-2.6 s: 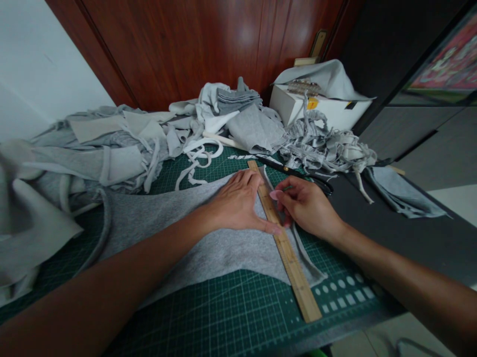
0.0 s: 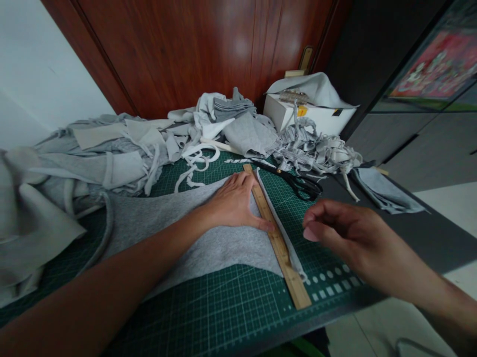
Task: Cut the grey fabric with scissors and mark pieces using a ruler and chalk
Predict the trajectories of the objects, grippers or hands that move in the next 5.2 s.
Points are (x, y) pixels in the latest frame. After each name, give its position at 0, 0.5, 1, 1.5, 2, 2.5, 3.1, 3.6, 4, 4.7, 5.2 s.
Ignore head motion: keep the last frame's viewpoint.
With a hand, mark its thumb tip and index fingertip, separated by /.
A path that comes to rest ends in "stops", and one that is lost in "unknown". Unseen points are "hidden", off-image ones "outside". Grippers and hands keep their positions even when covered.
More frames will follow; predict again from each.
wooden ruler: (273, 230) (274, 233) (273, 232) (271, 238) (242, 245) (242, 242) (243, 223) (242, 240) (249, 226) (232, 248) (251, 264)
grey fabric panel: (207, 240) (207, 240) (207, 240) (207, 240) (207, 240) (207, 240) (192, 232) (209, 268) (207, 280) stops
left hand: (276, 234)/(260, 189) (274, 235)/(259, 188) (274, 234)/(263, 186) (263, 217)/(256, 195) (224, 238)/(216, 223) (221, 235)/(218, 223) (208, 265)/(219, 264) (237, 294)/(232, 305) (202, 211)/(211, 203) (179, 202)/(187, 197) (193, 236)/(200, 205)
right hand: (303, 227)/(307, 236) (267, 176)/(271, 180) (264, 186)/(268, 191) (270, 190)/(269, 193) (271, 190)/(270, 193) (254, 225)/(261, 215) (252, 225)/(260, 231) (252, 245)/(264, 251) (260, 237)/(272, 249) (261, 284)/(270, 263) (302, 296)/(292, 294)

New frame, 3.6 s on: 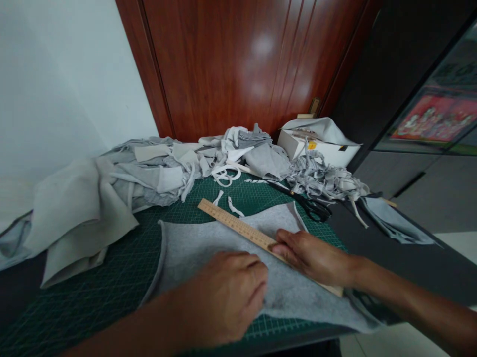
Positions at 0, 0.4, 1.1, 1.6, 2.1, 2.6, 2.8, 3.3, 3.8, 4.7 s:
wooden ruler: (265, 242) (270, 230) (255, 248) (269, 264) (258, 255) (248, 266) (248, 268) (246, 271) (248, 273) hidden
grey fabric panel: (238, 260) (238, 268) (238, 268) (238, 268) (251, 277) (263, 277) (263, 275) (254, 287) (248, 294) (259, 291)
left hand: (260, 286)/(255, 296) (227, 218)/(234, 213) (212, 208)/(217, 205) (221, 237)/(227, 212) (224, 236)/(223, 231) (255, 246)/(258, 240) (254, 242)/(251, 240) (223, 238)/(211, 227) (217, 233)/(216, 243) (279, 258)/(288, 252)
right hand: (272, 249)/(281, 257) (278, 242)/(288, 256) (278, 286)/(286, 269) (316, 302)/(307, 300) (309, 280)/(301, 279) (300, 285)/(297, 281) (300, 286)/(297, 282) (297, 285)/(297, 285) (297, 284)/(297, 285) unknown

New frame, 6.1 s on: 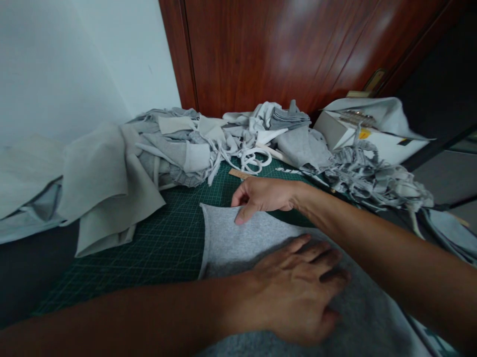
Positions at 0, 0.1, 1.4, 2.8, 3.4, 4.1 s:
grey fabric panel: (279, 283) (280, 283) (288, 283) (283, 276) (278, 267) (260, 226)
left hand: (346, 318)/(350, 274) (346, 319)/(349, 270) (348, 313)/(327, 247) (348, 315)/(335, 247) (343, 299)/(330, 239) (295, 236)/(292, 201)
right hand: (235, 229)/(236, 219) (234, 227)/(237, 215) (282, 230)/(291, 230) (310, 226)/(323, 224) (327, 215)/(342, 209) (302, 174)/(306, 170)

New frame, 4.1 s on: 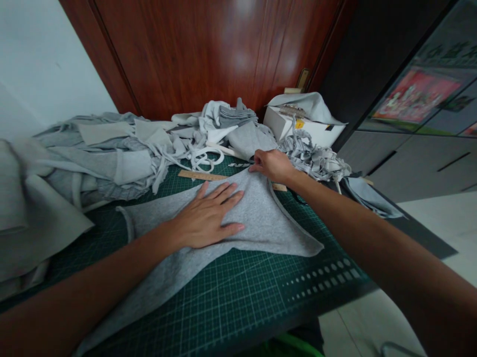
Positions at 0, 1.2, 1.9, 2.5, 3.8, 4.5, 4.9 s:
wooden ruler: (224, 178) (272, 153) (251, 173) (282, 169) (253, 177) (234, 201) (226, 210)
grey fabric panel: (216, 226) (214, 225) (222, 230) (235, 240) (234, 216) (233, 217) (233, 222)
left hand: (245, 228)/(243, 195) (230, 232)/(233, 202) (234, 241)/(239, 206) (258, 255)/(261, 214) (237, 249)/(245, 243) (242, 240)/(246, 242) (240, 243)/(239, 253)
right hand: (252, 169)/(255, 164) (307, 175)/(305, 177) (274, 201)/(282, 202) (307, 209)/(312, 210) (287, 248)/(291, 241) (290, 251)/(294, 245) (302, 251)/(302, 252)

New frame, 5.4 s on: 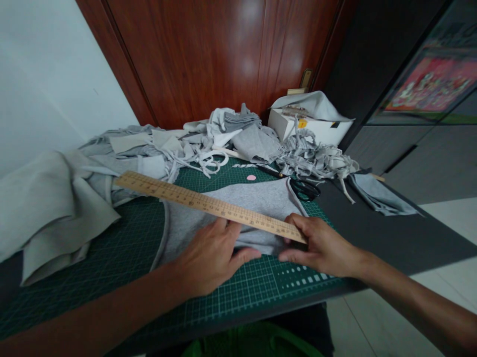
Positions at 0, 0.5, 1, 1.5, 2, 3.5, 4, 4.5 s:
wooden ruler: (224, 209) (215, 200) (190, 224) (187, 266) (198, 211) (206, 226) (199, 236) (213, 239)
left hand: (251, 248)/(243, 232) (241, 245)/(241, 248) (245, 259)/(240, 255) (230, 262)/(240, 258) (240, 294)/(252, 273) (160, 241)/(181, 241) unknown
right hand: (281, 254)/(292, 244) (284, 247)/(292, 241) (272, 254)/(273, 245) (281, 263)/(285, 262) (254, 239)/(269, 243) (242, 252)/(264, 229) (247, 248)/(267, 234) (249, 252)/(251, 224)

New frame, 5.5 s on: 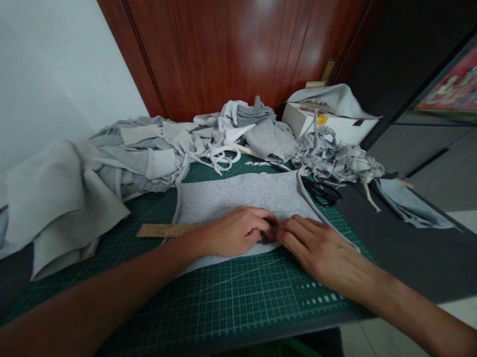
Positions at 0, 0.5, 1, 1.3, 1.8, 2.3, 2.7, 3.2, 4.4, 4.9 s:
left hand: (260, 233)/(273, 249) (276, 245)/(278, 246) (284, 253)/(283, 251) (286, 244)/(289, 241) (281, 256)/(287, 250) (248, 262)/(267, 259) (206, 270)/(230, 262) (185, 286)/(220, 267) (166, 276)/(206, 263) (221, 284)/(236, 286)
right hand: (287, 244)/(276, 244) (284, 261)/(281, 249) (305, 251)/(296, 254) (310, 244)/(298, 248) (309, 257)/(298, 260) (319, 270)/(300, 266) (324, 268)/(297, 263) (327, 267)/(297, 262) (325, 259)/(305, 257) (327, 264)/(306, 267)

